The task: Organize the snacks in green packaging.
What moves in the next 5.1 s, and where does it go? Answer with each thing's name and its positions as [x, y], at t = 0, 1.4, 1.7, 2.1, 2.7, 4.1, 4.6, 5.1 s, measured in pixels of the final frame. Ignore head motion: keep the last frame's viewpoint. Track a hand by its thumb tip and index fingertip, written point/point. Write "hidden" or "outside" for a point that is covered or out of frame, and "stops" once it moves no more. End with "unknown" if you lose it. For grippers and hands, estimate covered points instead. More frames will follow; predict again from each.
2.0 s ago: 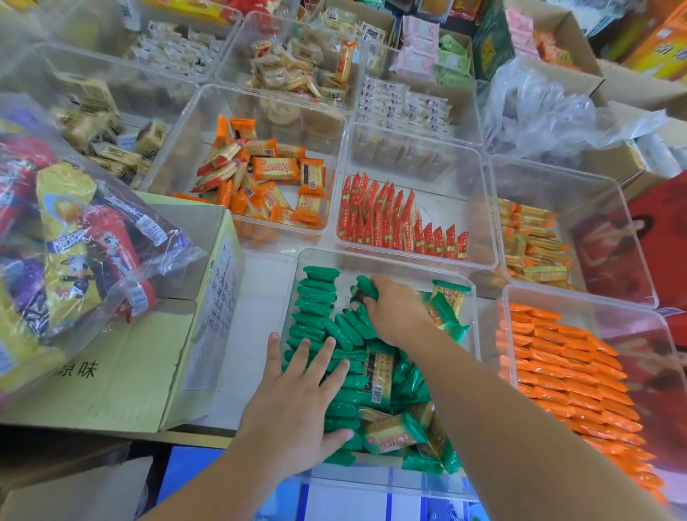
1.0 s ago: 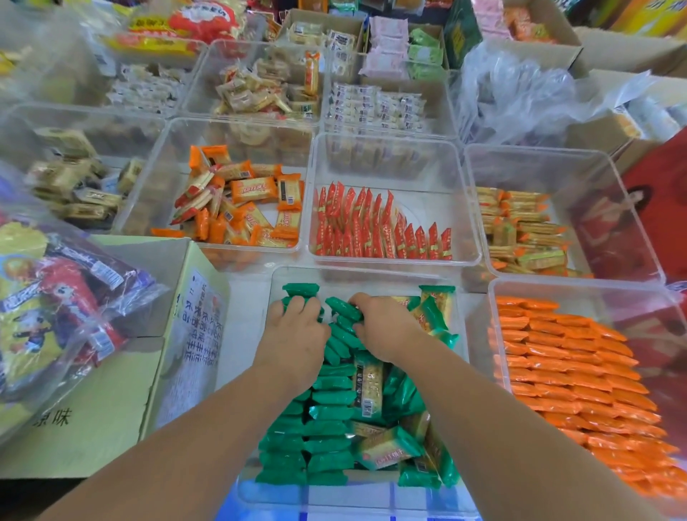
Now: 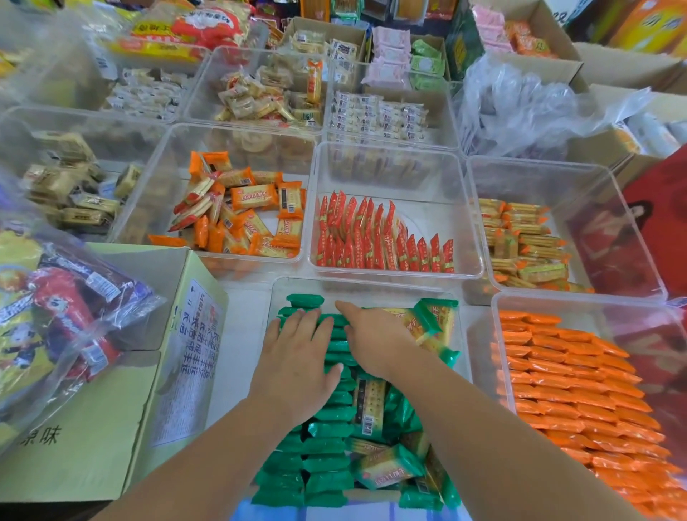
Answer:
green snack packet: [336, 320] [330, 309] [336, 302] [331, 307] [338, 305] stops
left hand: [343, 360]/[330, 317] [302, 371]/[261, 314] [302, 371]/[261, 311] [303, 373]/[264, 311] [291, 367]/[253, 309] [271, 373]/[256, 312] stops
right hand: [353, 328]/[338, 298] [339, 300]/[342, 312] [346, 299]/[345, 316] [336, 305]/[334, 320] [335, 296]/[335, 313] [332, 345]/[342, 340] [336, 397]/[347, 395] [322, 412]/[346, 391]

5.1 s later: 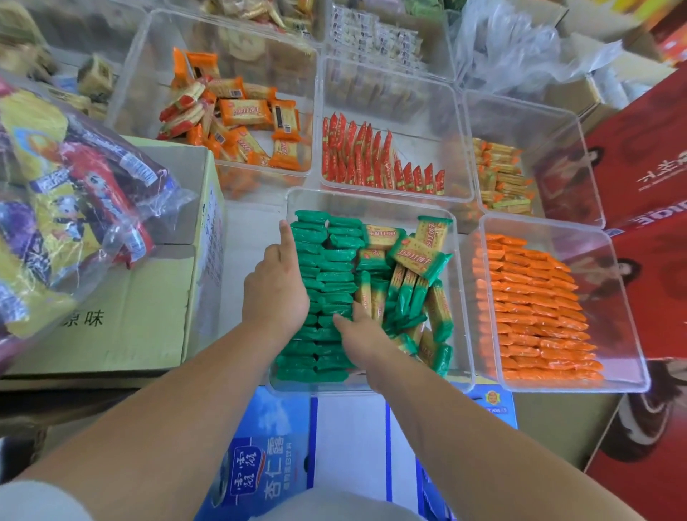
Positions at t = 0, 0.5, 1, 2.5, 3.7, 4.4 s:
bunch of green cracker packets: hidden hidden [413, 372] [375, 303] [330, 257] [345, 264]
handful of green cracker packets: hidden hidden hidden [407, 260] [407, 260] [394, 274]
left hand: [292, 281]/[280, 220] [292, 283]/[285, 218] [341, 354]/[310, 304] [372, 390]/[341, 346] stops
right hand: [338, 310]/[353, 297] [356, 343]/[363, 317] [411, 371]/[403, 367] [347, 301]/[377, 279] [312, 303]/[323, 231] [435, 311]/[373, 297]

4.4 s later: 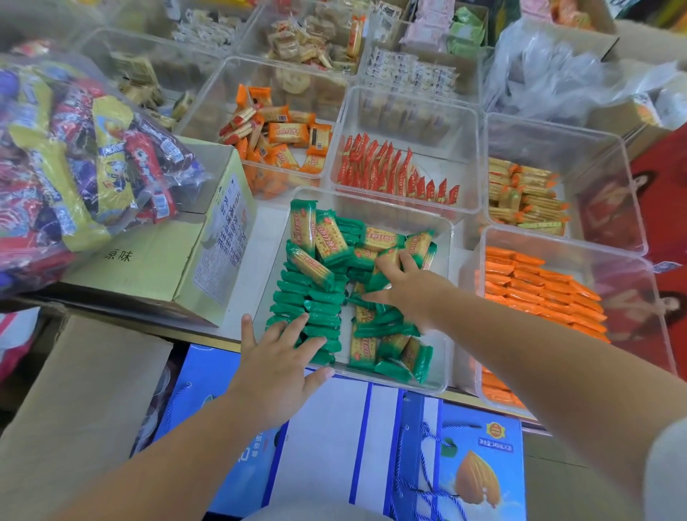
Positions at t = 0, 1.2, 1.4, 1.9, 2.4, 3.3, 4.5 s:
handful of green cracker packets: [389, 274] [371, 271] [324, 299] [314, 296] [305, 291] stops
green cracker packet: hidden hidden hidden hidden [382, 368] [372, 364] [351, 352]
left hand: [330, 364]/[321, 333] [325, 359]/[322, 324] [260, 331]/[250, 303] [324, 325]/[310, 294] [333, 345]/[330, 319] [317, 344]/[318, 319] [317, 344]/[317, 318]
right hand: [423, 313]/[362, 290] [365, 295]/[360, 266] [334, 275]/[321, 282] [316, 316]/[319, 250] [405, 367]/[409, 366] [365, 339]/[358, 331] [356, 351]/[356, 334]

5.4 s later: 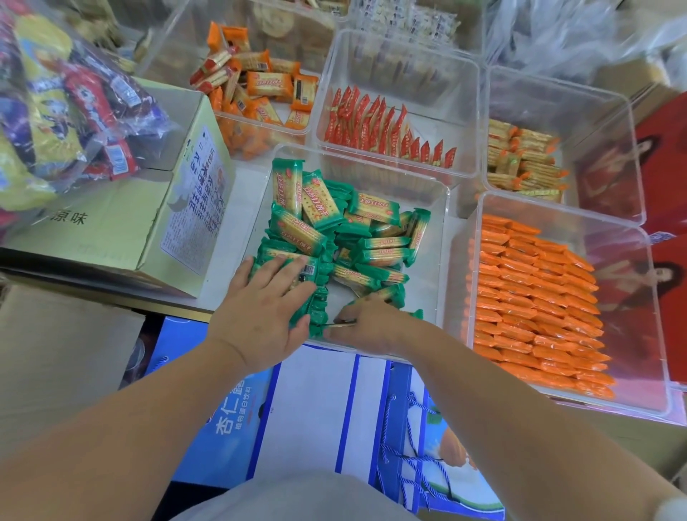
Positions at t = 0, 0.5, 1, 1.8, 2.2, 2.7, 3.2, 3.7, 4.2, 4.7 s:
green cracker packet: [335, 329] [351, 339] [339, 336] stops
green cracker packet: [354, 278] [354, 278] [354, 278] [354, 278] [352, 283] [341, 281] [345, 286] [346, 285] [340, 294] [341, 294]
right hand: [321, 330]/[333, 325] [322, 320]/[351, 332] [333, 317]/[329, 311] [390, 295]/[380, 283] [381, 294]/[374, 273] [362, 296]/[348, 284] [358, 309]/[350, 278] [351, 284]/[340, 280] [325, 309]/[328, 286] [389, 342]/[403, 312]

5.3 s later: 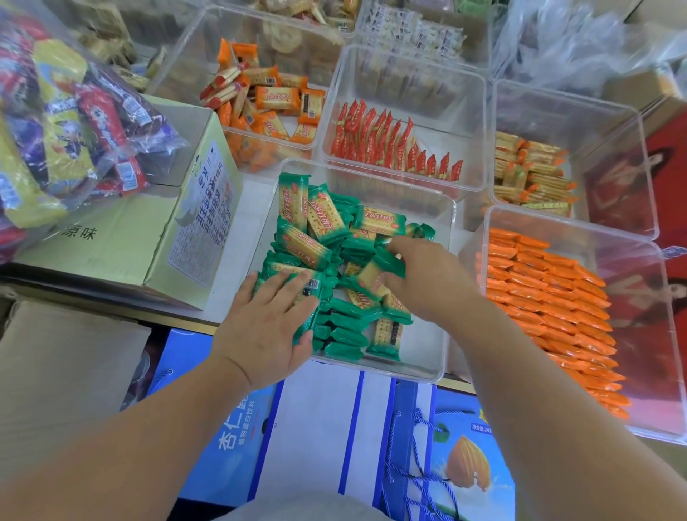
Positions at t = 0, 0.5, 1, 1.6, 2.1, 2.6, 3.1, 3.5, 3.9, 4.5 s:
green cracker packet: [378, 273] [362, 280] [345, 291] [345, 293] [345, 293] [345, 293] hidden hidden hidden hidden
green cracker packet: hidden hidden [391, 272] [391, 272] [391, 272] [374, 281] [366, 289] [367, 295] [373, 281] [350, 284]
right hand: [381, 271]/[386, 251] [369, 276]/[374, 252] [359, 286]/[363, 306] [347, 281]/[360, 289] [346, 307]/[355, 291] [375, 288]/[364, 269] [362, 292]/[362, 283] [353, 279]/[360, 278] [367, 269]/[366, 272] [354, 279]/[361, 280]

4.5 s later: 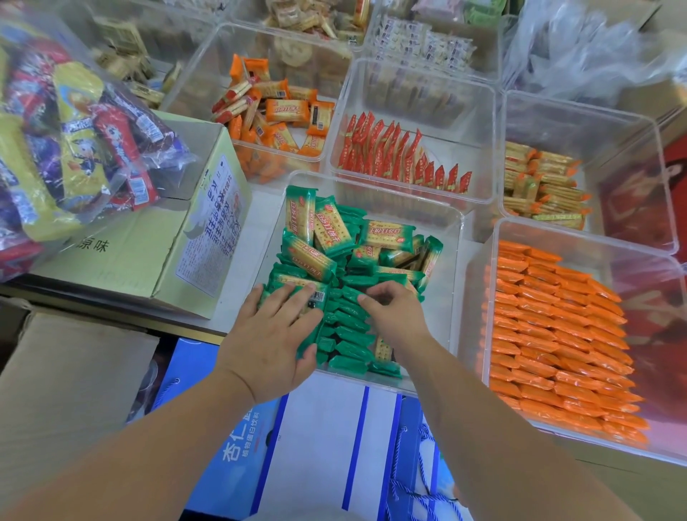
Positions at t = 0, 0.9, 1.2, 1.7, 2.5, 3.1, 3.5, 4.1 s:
green cracker packet: [388, 235] [388, 235] [388, 235] [388, 235] [388, 235] [369, 229] [369, 244] [369, 253]
right hand: [359, 292]/[367, 292] [388, 329]/[392, 272] [390, 313]/[397, 292] [374, 278]/[378, 270] [385, 276]/[368, 239] [378, 277]/[365, 227] [370, 266]/[362, 223] [357, 273]/[365, 228]

